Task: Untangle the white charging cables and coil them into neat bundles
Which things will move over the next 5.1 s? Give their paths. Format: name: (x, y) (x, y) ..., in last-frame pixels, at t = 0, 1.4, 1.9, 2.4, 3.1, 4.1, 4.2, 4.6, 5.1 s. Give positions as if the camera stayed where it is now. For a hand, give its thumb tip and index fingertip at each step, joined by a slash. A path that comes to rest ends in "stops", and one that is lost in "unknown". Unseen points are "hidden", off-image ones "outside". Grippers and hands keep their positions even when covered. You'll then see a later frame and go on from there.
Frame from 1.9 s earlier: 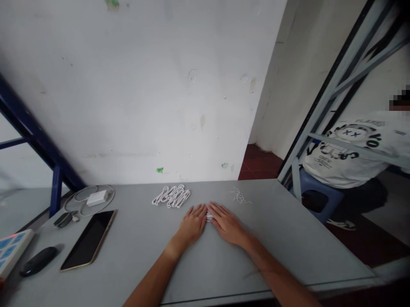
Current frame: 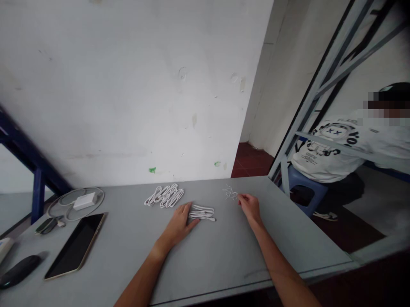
white charging cable: (202, 212) (200, 214) (199, 208) (200, 205) (203, 208) (200, 200) stops
thin white twist tie: (238, 196) (202, 215) hidden hidden hidden (200, 205) stops
left hand: (198, 219)/(195, 203) (199, 211)/(199, 210) (196, 203)/(193, 215) (196, 203)/(195, 214) (201, 211)/(200, 216) (205, 204)/(202, 213) (204, 204)/(203, 213) (203, 202)/(201, 213) (200, 201)/(197, 211)
right hand: (240, 194)/(238, 199) (202, 218)/(200, 216) (199, 218)/(199, 210) (199, 212)/(199, 212) (206, 203)/(201, 214) (202, 202)/(203, 210) (202, 202)/(203, 210) (201, 204)/(202, 212) (201, 205)/(200, 206)

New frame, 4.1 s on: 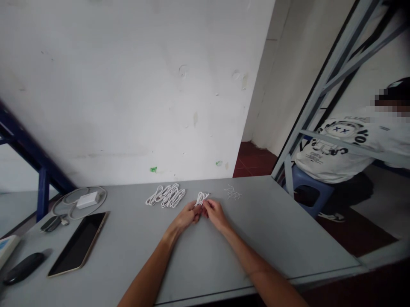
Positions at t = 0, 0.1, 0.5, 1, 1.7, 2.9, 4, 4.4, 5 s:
left hand: (206, 204)/(204, 213) (205, 204)/(204, 213) (204, 202)/(202, 213) (201, 201)/(198, 211) (205, 202)/(203, 215) (206, 204)/(201, 214) (205, 199)/(201, 213) (200, 196)/(196, 210) (202, 199)/(198, 213)

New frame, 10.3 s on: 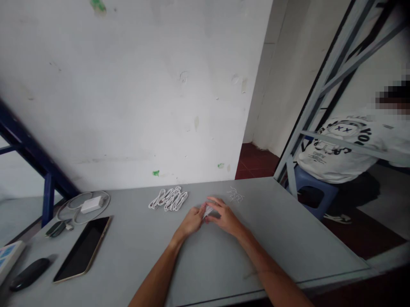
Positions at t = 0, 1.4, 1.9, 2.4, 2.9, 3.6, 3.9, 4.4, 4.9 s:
white charging cable: (208, 211) (203, 214) (203, 214) (201, 210) (205, 191) stops
white charging cable: (181, 201) (181, 201) (181, 201) (181, 201) (182, 201) (205, 221) (204, 222) (204, 222) (206, 218)
left hand: (206, 203)/(205, 223) (195, 235)/(188, 214) (195, 235)/(188, 214) (187, 211)/(187, 208) (181, 210)/(183, 208) (199, 232)/(201, 225) (195, 236)/(189, 213) (196, 235)/(190, 213) (205, 211)/(202, 220)
right hand: (207, 218)/(205, 204) (217, 235)/(217, 209) (217, 234)/(218, 209) (208, 213)/(205, 209) (209, 195)/(210, 187) (213, 232)/(213, 207) (217, 236)/(217, 209) (216, 233)/(215, 211) (212, 219)/(208, 216)

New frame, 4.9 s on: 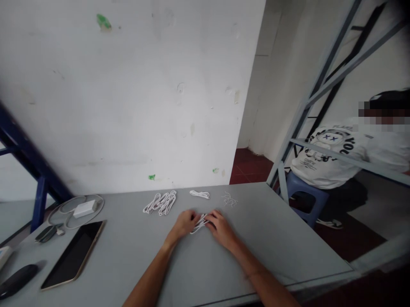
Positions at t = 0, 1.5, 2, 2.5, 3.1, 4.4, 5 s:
white charging cable: (201, 223) (205, 217) (205, 214) (206, 217) (208, 217) (199, 214) (202, 214)
left hand: (200, 216)/(196, 224) (206, 219)/(206, 219) (209, 220)/(199, 215) (211, 222)/(206, 221) (207, 219)/(205, 217) (179, 206)/(177, 214) (188, 215)/(187, 223)
right hand: (206, 223)/(202, 220) (211, 215)/(210, 218) unknown

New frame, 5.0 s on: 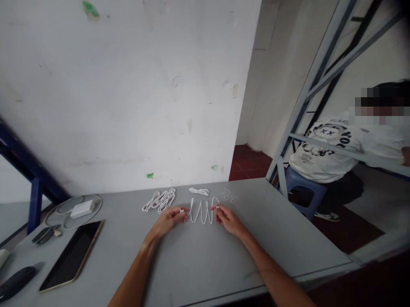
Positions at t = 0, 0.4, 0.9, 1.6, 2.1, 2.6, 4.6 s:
white charging cable: (202, 211) (202, 210) (202, 210) (199, 221) (202, 221) (200, 221) (194, 211)
left hand: (187, 212)/(186, 221) (187, 214)/(187, 223) (187, 214)/(188, 223) (189, 216)/(184, 216) (172, 215)/(174, 214) (157, 218)/(155, 222) (191, 204)/(194, 212)
right hand: (217, 211)/(211, 211) (216, 213)/(209, 213) (214, 214)/(208, 215) (206, 216)/(213, 212) (231, 201)/(228, 206) (245, 205)/(246, 205) (194, 216)/(191, 206)

